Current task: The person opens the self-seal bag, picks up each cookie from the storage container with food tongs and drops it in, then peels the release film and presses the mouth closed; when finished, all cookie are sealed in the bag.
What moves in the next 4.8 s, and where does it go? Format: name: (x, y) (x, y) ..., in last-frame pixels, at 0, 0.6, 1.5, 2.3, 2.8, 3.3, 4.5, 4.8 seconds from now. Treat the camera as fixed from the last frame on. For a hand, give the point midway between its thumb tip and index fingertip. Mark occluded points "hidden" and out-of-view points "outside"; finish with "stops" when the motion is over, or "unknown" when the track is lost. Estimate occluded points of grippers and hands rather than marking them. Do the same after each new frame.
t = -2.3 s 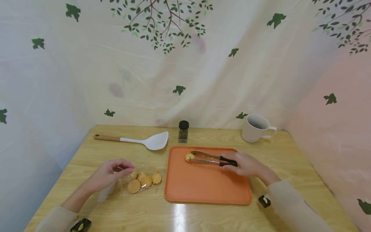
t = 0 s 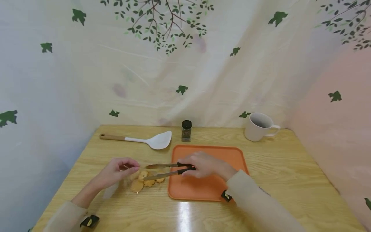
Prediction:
metal tongs with black handles: (172, 169) (181, 169) (251, 158) (291, 169) (292, 174) hidden (296, 175) (296, 175)
left hand: (139, 168) (139, 168) (140, 168) (139, 169) (138, 170) (140, 170) (148, 154) (156, 157)
right hand: (184, 174) (191, 172) (257, 164) (295, 170) (295, 175) unknown

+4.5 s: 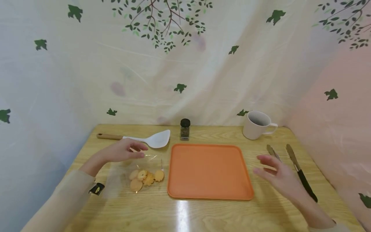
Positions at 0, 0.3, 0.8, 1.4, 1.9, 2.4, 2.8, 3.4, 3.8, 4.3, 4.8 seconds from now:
clear self-seal bag of cookies: (137, 176) (137, 176) (138, 176) (139, 176) (139, 176) (145, 175) (156, 173) (189, 173) (210, 191) (211, 186) (210, 185)
left hand: (147, 153) (155, 156) (158, 162) (158, 163) (158, 163) (154, 157) (152, 151) (165, 155) (191, 178) (192, 174) (193, 173)
right hand: (255, 164) (192, 185) (154, 189) (149, 188) (151, 189) (160, 183) (175, 168) (207, 158) (227, 173) (229, 161) (228, 160)

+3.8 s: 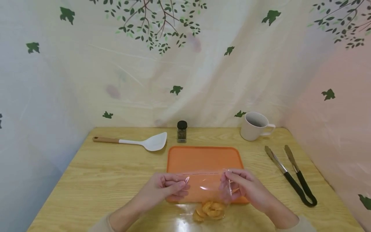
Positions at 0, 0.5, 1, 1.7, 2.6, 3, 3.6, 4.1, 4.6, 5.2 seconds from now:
right hand: (224, 176) (226, 163) (225, 162) (195, 168) (192, 167) (190, 169) (193, 172) (193, 171) (193, 170) (195, 172)

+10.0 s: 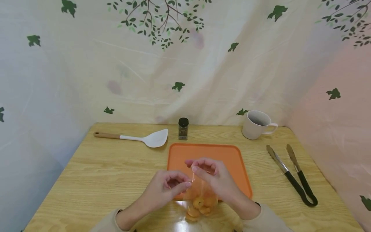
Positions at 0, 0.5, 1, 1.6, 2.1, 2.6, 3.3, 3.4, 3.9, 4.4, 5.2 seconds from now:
clear self-seal bag of cookies: (201, 193) (201, 191) (200, 191) (200, 190) (200, 190) (201, 191) (199, 190) (198, 190) (196, 191) (194, 191) (190, 191)
thin clear release film strip: hidden hidden hidden hidden hidden hidden (222, 162) (221, 161) (233, 158) (247, 156) (259, 163)
left hand: (191, 186) (191, 186) (188, 183) (185, 182) (185, 182) (187, 183) (182, 184) (180, 184) (177, 184) (174, 182) (171, 180)
right hand: (192, 169) (195, 162) (202, 156) (205, 150) (202, 159) (203, 162) (222, 149) (227, 147) (245, 140) (260, 136) (258, 152)

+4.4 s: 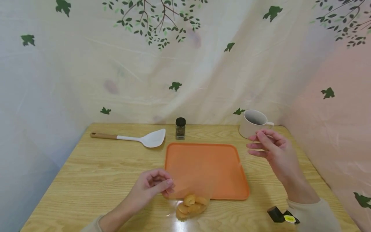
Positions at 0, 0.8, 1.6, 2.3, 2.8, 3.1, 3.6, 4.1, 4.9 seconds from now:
thin clear release film strip: (243, 155) (256, 161) (257, 172) (255, 171) stops
left hand: (172, 182) (169, 181) (170, 181) (170, 181) (171, 181) (171, 181) (174, 179) (183, 182) (176, 178)
right hand: (257, 135) (255, 151) (251, 158) (249, 154) (251, 150) (252, 149) (224, 174) (208, 188) (213, 178)

